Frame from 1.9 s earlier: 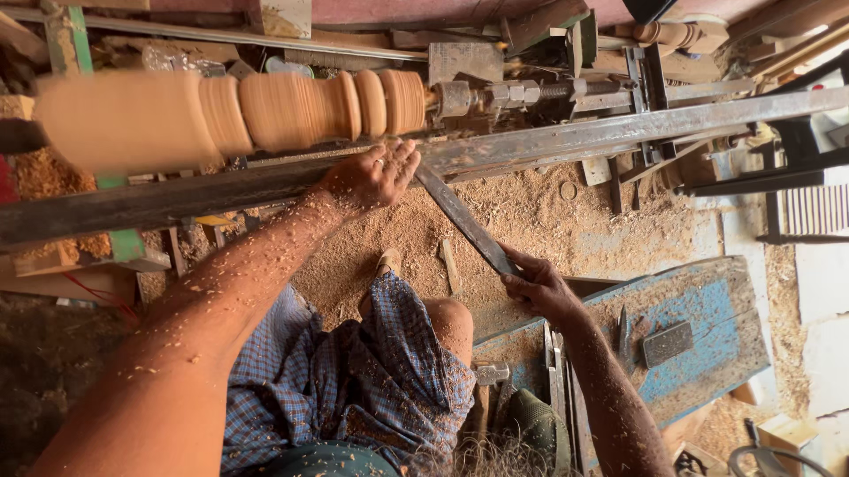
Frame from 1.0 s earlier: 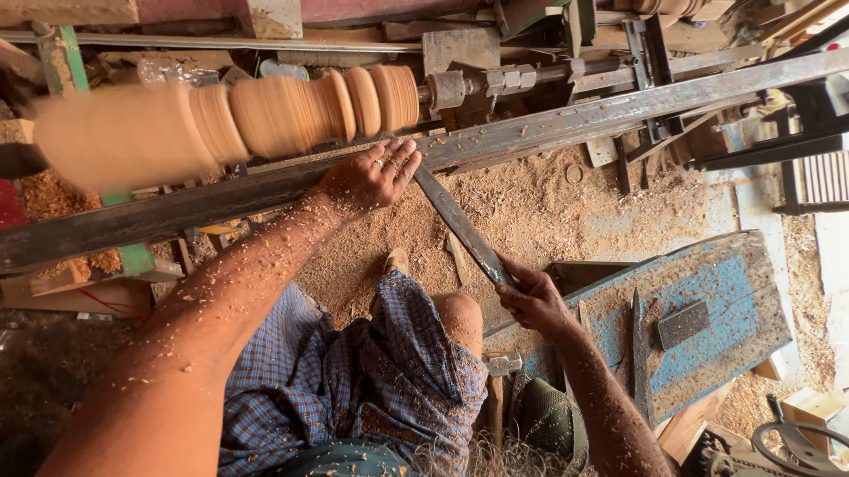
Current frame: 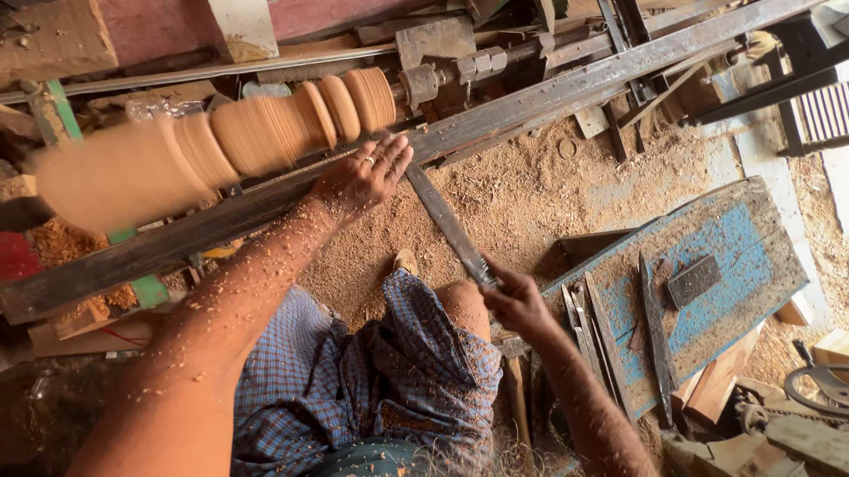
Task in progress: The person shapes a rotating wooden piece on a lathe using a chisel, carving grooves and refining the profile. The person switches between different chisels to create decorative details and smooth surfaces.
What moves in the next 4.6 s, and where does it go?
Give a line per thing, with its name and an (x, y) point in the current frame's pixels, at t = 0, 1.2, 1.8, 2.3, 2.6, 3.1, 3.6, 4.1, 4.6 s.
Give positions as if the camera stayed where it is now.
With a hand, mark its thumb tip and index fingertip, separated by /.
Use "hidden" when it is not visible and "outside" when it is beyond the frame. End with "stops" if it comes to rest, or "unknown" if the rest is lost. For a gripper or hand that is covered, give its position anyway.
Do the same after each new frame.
long flat steel chisel: (442, 215) (456, 190) (428, 218) (409, 234) (416, 224) (449, 200) (427, 215) (426, 219) (448, 200)
right hand: (482, 290)/(481, 256) (522, 247)/(504, 220) (467, 297)/(464, 268) (414, 318)/(436, 278) (435, 301)/(444, 265) (501, 262)/(495, 228) (460, 297)/(461, 265) (457, 298)/(461, 267) (498, 262)/(494, 230)

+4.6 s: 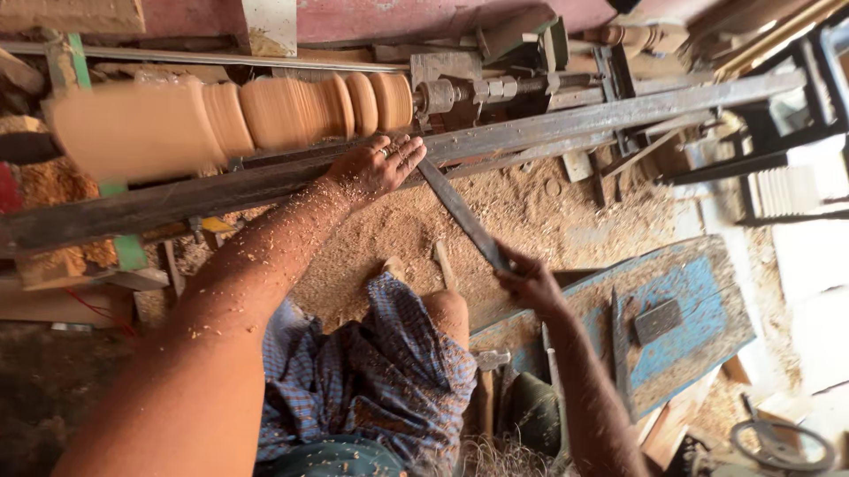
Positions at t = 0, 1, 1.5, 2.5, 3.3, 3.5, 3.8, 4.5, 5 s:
long flat steel chisel: (455, 207) (454, 211) (436, 218) (414, 224) (442, 213) (431, 216) (414, 220) (401, 218) (450, 188)
left hand: (401, 160)/(421, 146) (401, 162)/(420, 145) (399, 159)/(421, 146) (400, 153)/(425, 145) (402, 159)/(422, 144) (392, 154)/(421, 138) (380, 153)/(419, 140) (379, 142)/(407, 132) (370, 133)/(412, 119)
right hand: (496, 273)/(494, 241) (489, 281)/(489, 251) (458, 297)/(465, 267) (405, 307)/(426, 274) (473, 290)/(475, 261) (447, 298)/(455, 268) (413, 295)/(432, 268) (400, 299)/(417, 268) (489, 261)/(488, 229)

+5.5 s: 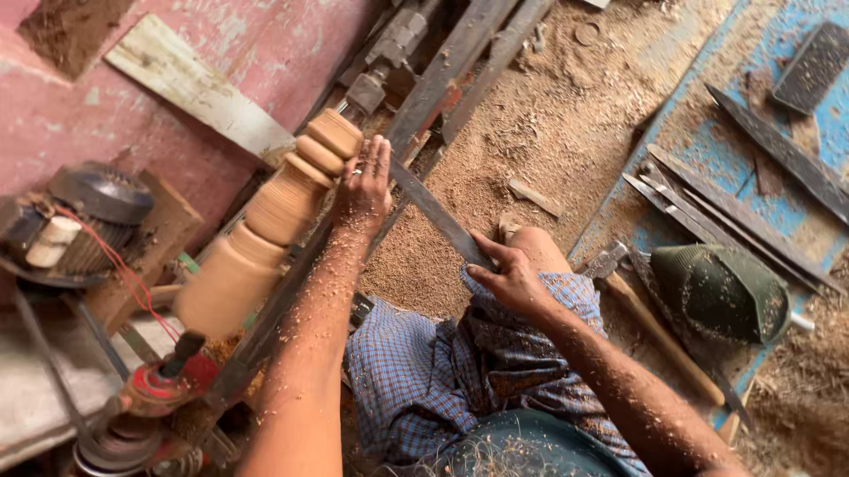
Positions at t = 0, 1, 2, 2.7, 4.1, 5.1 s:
long flat steel chisel: (430, 205) (438, 195) (450, 207) (462, 195) (472, 185) (468, 214)
left hand: (374, 176)/(383, 141) (382, 177)/(389, 150) (390, 191)/(402, 162) (391, 178)/(401, 158) (402, 181)/(412, 159) (403, 189)/(415, 163)
right hand: (468, 269)/(470, 230) (503, 253)/(495, 220) (512, 261)/(502, 232) (540, 230)/(526, 201) (546, 229)/(532, 201) (530, 268)/(521, 238)

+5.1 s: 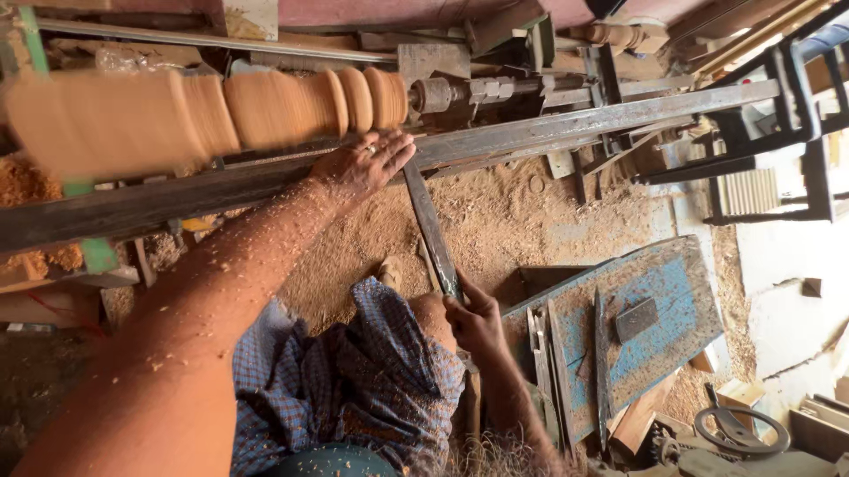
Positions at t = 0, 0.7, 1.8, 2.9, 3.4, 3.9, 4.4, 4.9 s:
long flat steel chisel: (427, 221) (426, 209) (362, 238) (389, 218) (362, 229) (393, 212) (307, 253) (98, 387)
left hand: (380, 155)/(413, 144) (370, 150)/(410, 136) (329, 180)/(363, 166) (304, 157)/(341, 134) (331, 179)/(362, 155) (328, 169)/(361, 152) (329, 170)/(350, 153) (330, 167)/(349, 155)
right hand: (450, 300)/(455, 270) (442, 295)/(450, 266) (364, 330)/(385, 291) (432, 292)/(434, 253) (368, 318)/(386, 280) (436, 283)/(435, 249) (321, 338)/(325, 332) (230, 402)/(206, 367)

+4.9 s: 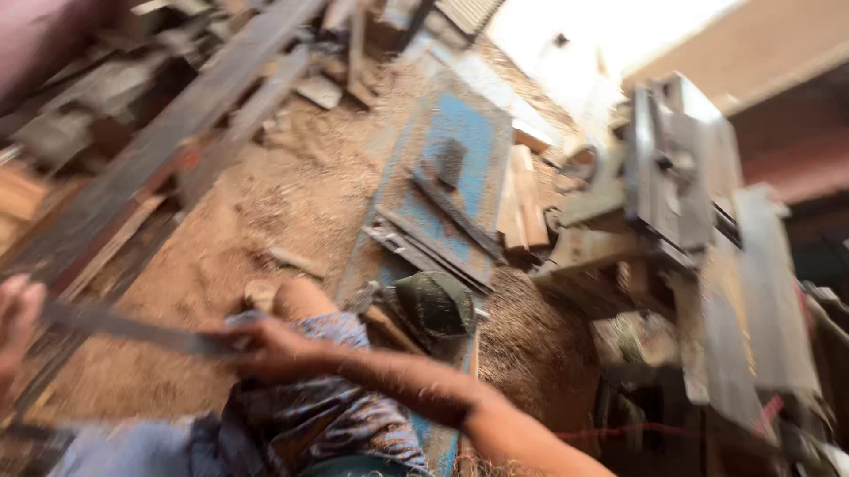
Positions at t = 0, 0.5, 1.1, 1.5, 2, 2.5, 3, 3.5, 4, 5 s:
long flat steel chisel: (119, 326) (405, 210) (386, 209) (392, 199) (388, 211) (384, 213) (387, 209) (375, 213) (375, 213) (351, 221)
left hand: (354, 161)/(373, 151) (347, 167)/(362, 160) (349, 157)/(366, 152) (341, 162)/(361, 146) (336, 160)/(362, 151) (335, 166)/(360, 151) (336, 165)/(359, 151) (335, 164)/(358, 150) (337, 165)/(358, 149) (323, 167)/(348, 155)
right hand: (237, 362)/(218, 327) (451, 269)/(445, 238) (425, 278)/(424, 244) (437, 269)/(434, 237) (421, 279)/(418, 252) (419, 286)/(419, 254) (423, 280)/(420, 252) (402, 292)/(403, 261) (404, 291)/(406, 258) (364, 302)/(376, 265)

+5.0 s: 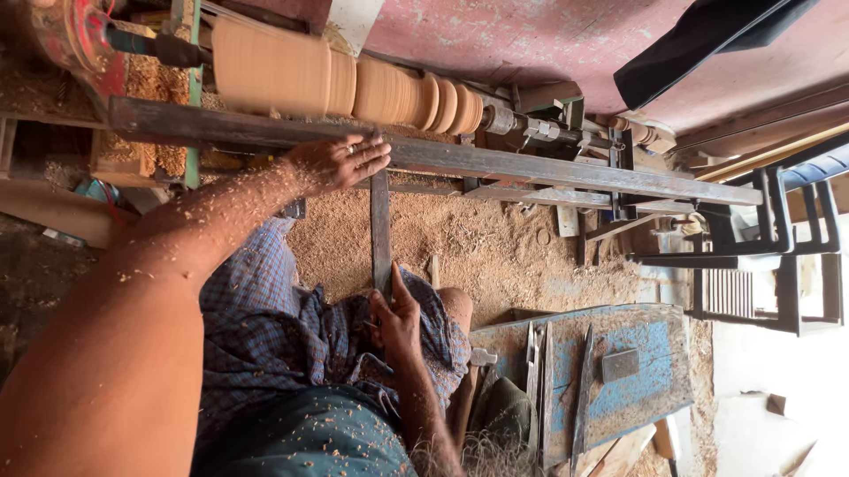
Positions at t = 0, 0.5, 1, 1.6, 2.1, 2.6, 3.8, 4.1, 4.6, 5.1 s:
long flat steel chisel: (379, 219) (409, 211) (373, 221) (394, 219) (370, 221) (399, 208) (371, 220) (373, 216) (363, 218) (366, 220)
left hand: (364, 163)/(390, 157) (365, 170)/(389, 155) (359, 161)/(389, 153) (357, 159)/(391, 151) (356, 155)/(388, 149) (346, 154)/(385, 145) (347, 162)/(374, 150) (337, 157)/(370, 147) (340, 171)/(367, 153) (340, 166)/(368, 155)
right hand: (376, 297)/(393, 265) (436, 280)/(436, 249) (360, 301)/(381, 268) (405, 292)/(413, 260) (361, 295)/(372, 269) (416, 282)/(423, 250) (372, 293)/(389, 259) (378, 289)/(392, 255) (364, 297)/(383, 264) (371, 299)/(385, 265)

